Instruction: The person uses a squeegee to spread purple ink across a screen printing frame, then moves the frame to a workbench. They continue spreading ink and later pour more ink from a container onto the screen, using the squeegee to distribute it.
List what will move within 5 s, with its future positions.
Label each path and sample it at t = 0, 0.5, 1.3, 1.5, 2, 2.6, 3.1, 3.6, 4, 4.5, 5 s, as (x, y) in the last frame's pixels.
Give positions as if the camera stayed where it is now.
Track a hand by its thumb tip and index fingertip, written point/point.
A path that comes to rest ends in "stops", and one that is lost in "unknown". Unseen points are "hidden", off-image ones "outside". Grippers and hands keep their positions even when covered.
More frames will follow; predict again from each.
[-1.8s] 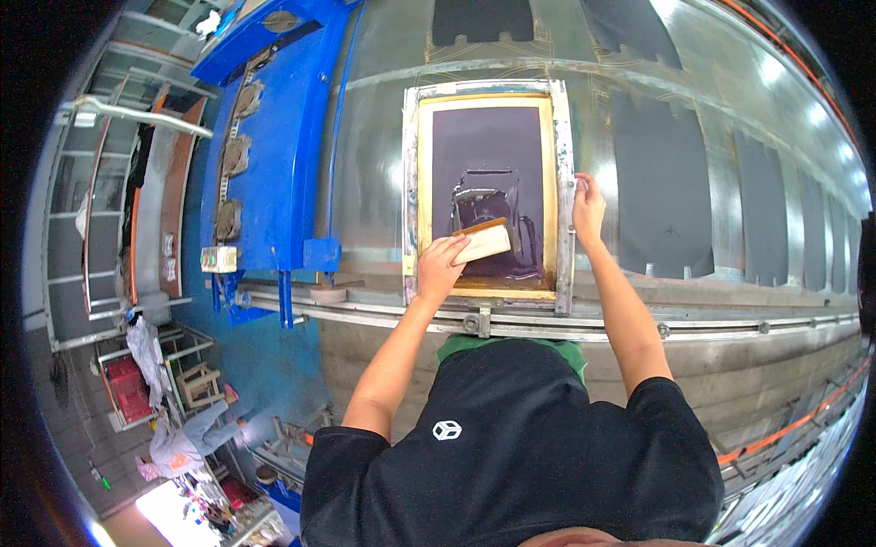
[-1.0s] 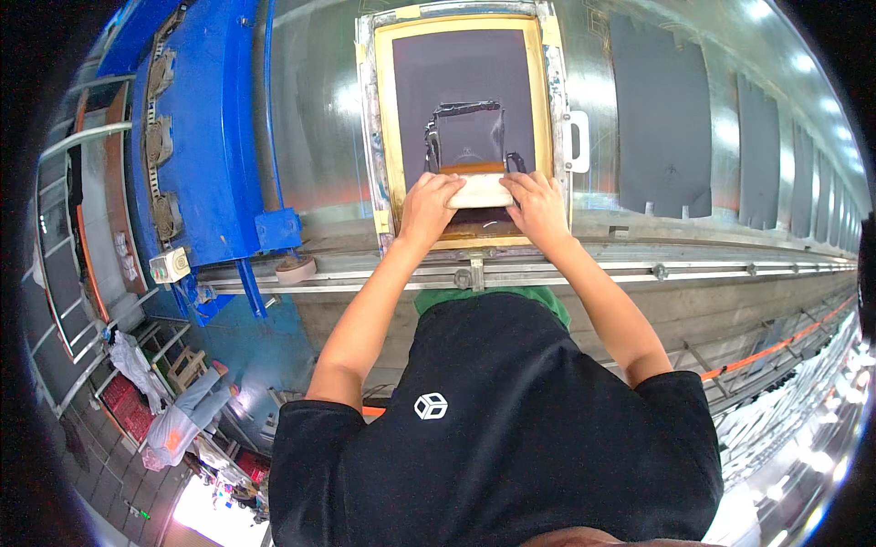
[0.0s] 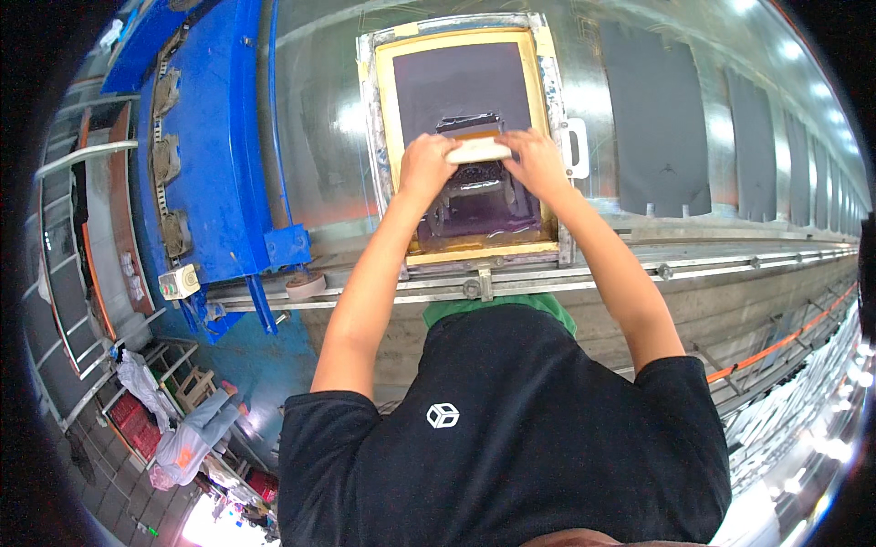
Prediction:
purple screen printing frame with yellow border: (464, 134) (464, 134) (480, 111) (447, 116) (194, 334) (219, 393) (187, 377) (148, 307) (126, 241) (127, 233) (130, 233)
wooden squeegee with orange blade: (478, 148) (465, 146) (420, 170) (396, 199) (228, 405) (260, 428) (226, 406) (158, 355) (134, 288) (133, 273) (132, 266)
left hand: (451, 162)/(458, 145) (446, 167)/(451, 147) (408, 199)/(404, 194) (384, 223)/(381, 201) (241, 423)/(234, 404) (268, 435)/(268, 430) (229, 414)/(232, 409) (159, 349)/(166, 356) (136, 300)/(139, 292) (133, 284)/(137, 276) (131, 277)/(135, 267)
right hand: (509, 160)/(500, 141) (564, 137)/(574, 121) (612, 118)/(611, 103) (636, 72)/(629, 53) (243, 256)/(233, 228) (200, 358)/(197, 353) (163, 358)/(158, 352) (136, 296)/(137, 292) (124, 234)/(126, 231) (121, 228)/(123, 225) (131, 237)/(132, 233)

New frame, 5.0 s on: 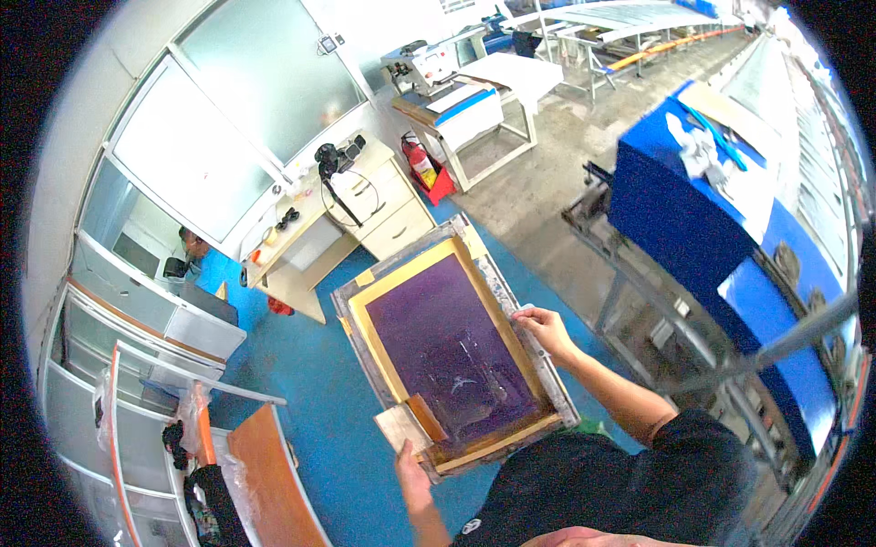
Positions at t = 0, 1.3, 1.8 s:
purple screen printing frame with yellow border: (452, 351) (472, 304) (482, 316)
wooden squeegee with orange blade: (409, 427) (413, 357) (414, 352)
left hand: (406, 443)/(409, 432) (407, 370)/(412, 361) (403, 363)/(413, 355)
right hand: (521, 323)/(516, 322) (553, 303)/(551, 298) (550, 315)/(549, 309)

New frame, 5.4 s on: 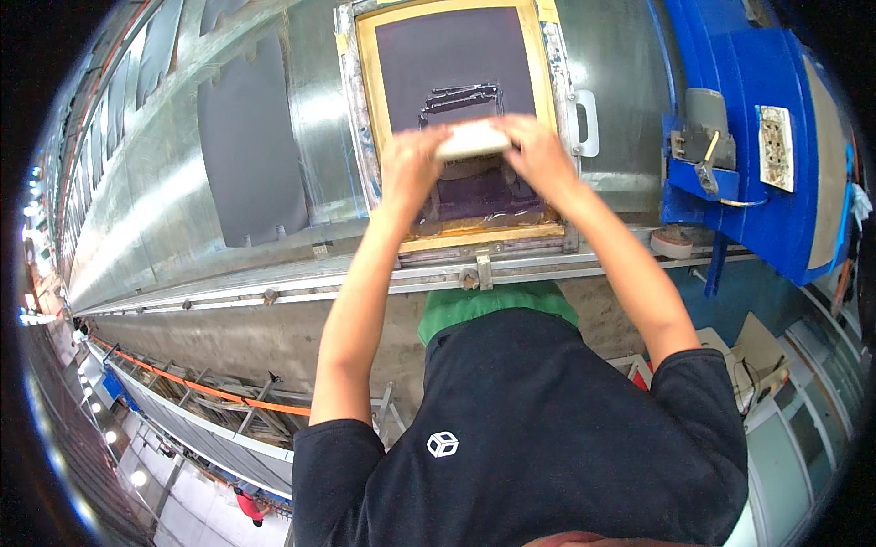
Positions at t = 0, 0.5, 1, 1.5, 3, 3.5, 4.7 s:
wooden squeegee with orange blade: (469, 139) (476, 178) (479, 180) (465, 129) (272, 200) (276, 226) (262, 149)
left hand: (433, 156)/(450, 135) (441, 187)/(455, 170) (442, 189)/(457, 174) (432, 160)/(445, 134) (252, 223)/(256, 204) (257, 236)/(261, 220) (245, 166)/(249, 147)
right hand: (509, 151)/(494, 126) (510, 187)/(499, 161) (508, 193)/(501, 167) (572, 85)/(571, 79) (306, 147)/(311, 122) (298, 233)/(284, 213) (284, 153)/(276, 138)

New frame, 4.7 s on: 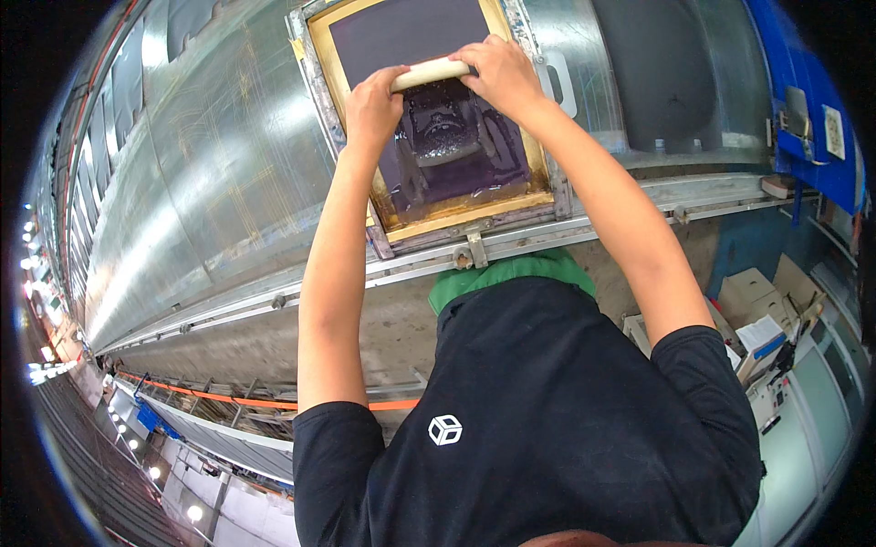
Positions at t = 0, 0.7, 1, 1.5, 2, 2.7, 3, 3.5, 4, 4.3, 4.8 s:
purple screen printing frame with yellow border: (427, 98) (427, 98) (427, 98) (447, 97) (434, 96) (409, 82) (440, 101) (438, 136) (243, 223) (175, 323) (234, 417)
wooden squeegee with orange blade: (431, 74) (440, 143) (431, 98) (459, 214) (409, 231) (406, 253) (430, 245) (392, 201) (252, 278) (226, 364) (275, 448)
left hand: (396, 95)/(408, 70) (408, 165)/(417, 139) (401, 126)/(406, 100) (422, 249)/(439, 218) (393, 244)/(396, 219) (401, 259)/(395, 234) (417, 259)/(413, 233) (397, 226)/(379, 214) (243, 298)/(258, 269) (225, 381)/(229, 366) (267, 458)/(275, 448)
right hand: (467, 80)/(456, 61) (527, 102)/(536, 81) (541, 53)/(542, 41) (535, 60)/(542, 43) (529, 88)/(526, 76) (535, 94)/(530, 70) (535, 89)/(523, 74) (625, 46)/(599, 22) (447, 56)/(417, 14) (148, 251)/(149, 238) (223, 397)/(224, 399)

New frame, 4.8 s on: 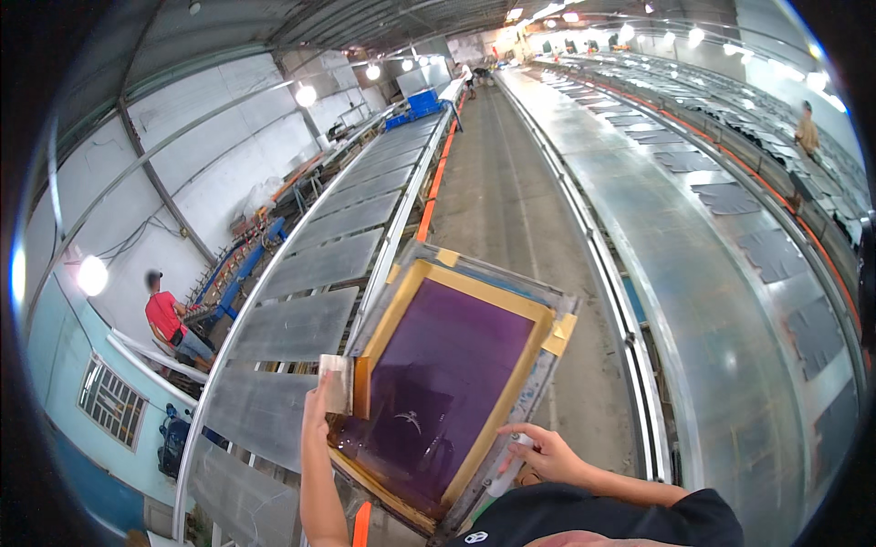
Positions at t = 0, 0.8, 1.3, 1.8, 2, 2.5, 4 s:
purple screen printing frame with yellow border: (438, 386) (482, 250) (469, 201) (471, 175) (460, 171) (461, 155) (468, 121)
wooden squeegee with orange blade: (342, 386) (418, 252) (419, 204) (431, 176) (422, 172) (429, 155) (446, 116)
left hand: (330, 366)/(340, 375) (410, 238)/(411, 253) (410, 193)/(410, 214) (419, 160)/(415, 172) (417, 164)/(418, 173) (421, 149)/(422, 161) (443, 111)/(441, 118)
right hand: (514, 440)/(502, 426) (547, 115)/(544, 102) (492, 94)/(487, 84) (505, 86)/(503, 79) (502, 74)/(500, 68) (513, 117)/(513, 115) (525, 155)/(527, 158)

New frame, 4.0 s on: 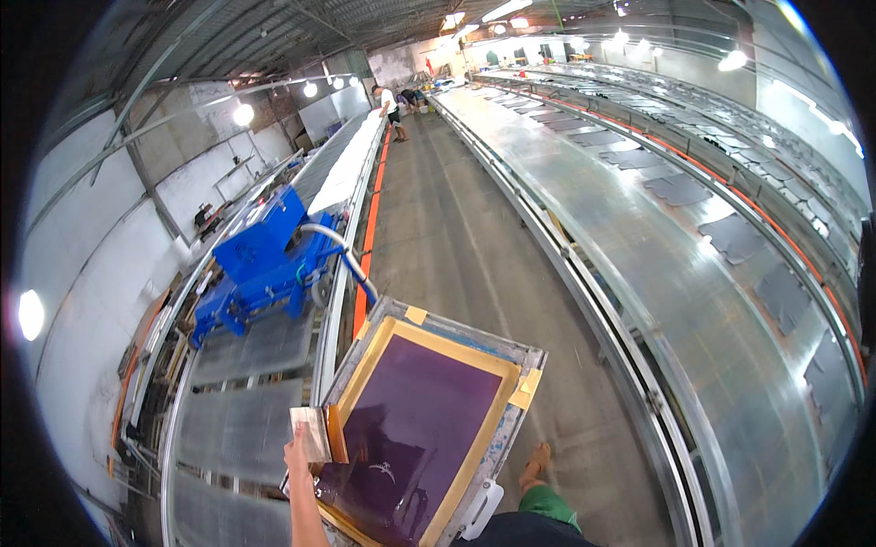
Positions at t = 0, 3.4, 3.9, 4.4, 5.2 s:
purple screen printing frame with yellow border: (411, 438) hidden hidden (404, 119) (413, 115)
wooden squeegee with orange blade: (318, 435) hidden hidden (388, 118) (397, 114)
right hand: outside (465, 167)/(468, 170) (446, 130)/(447, 131) (448, 142)/(450, 145) (431, 114)/(431, 115)

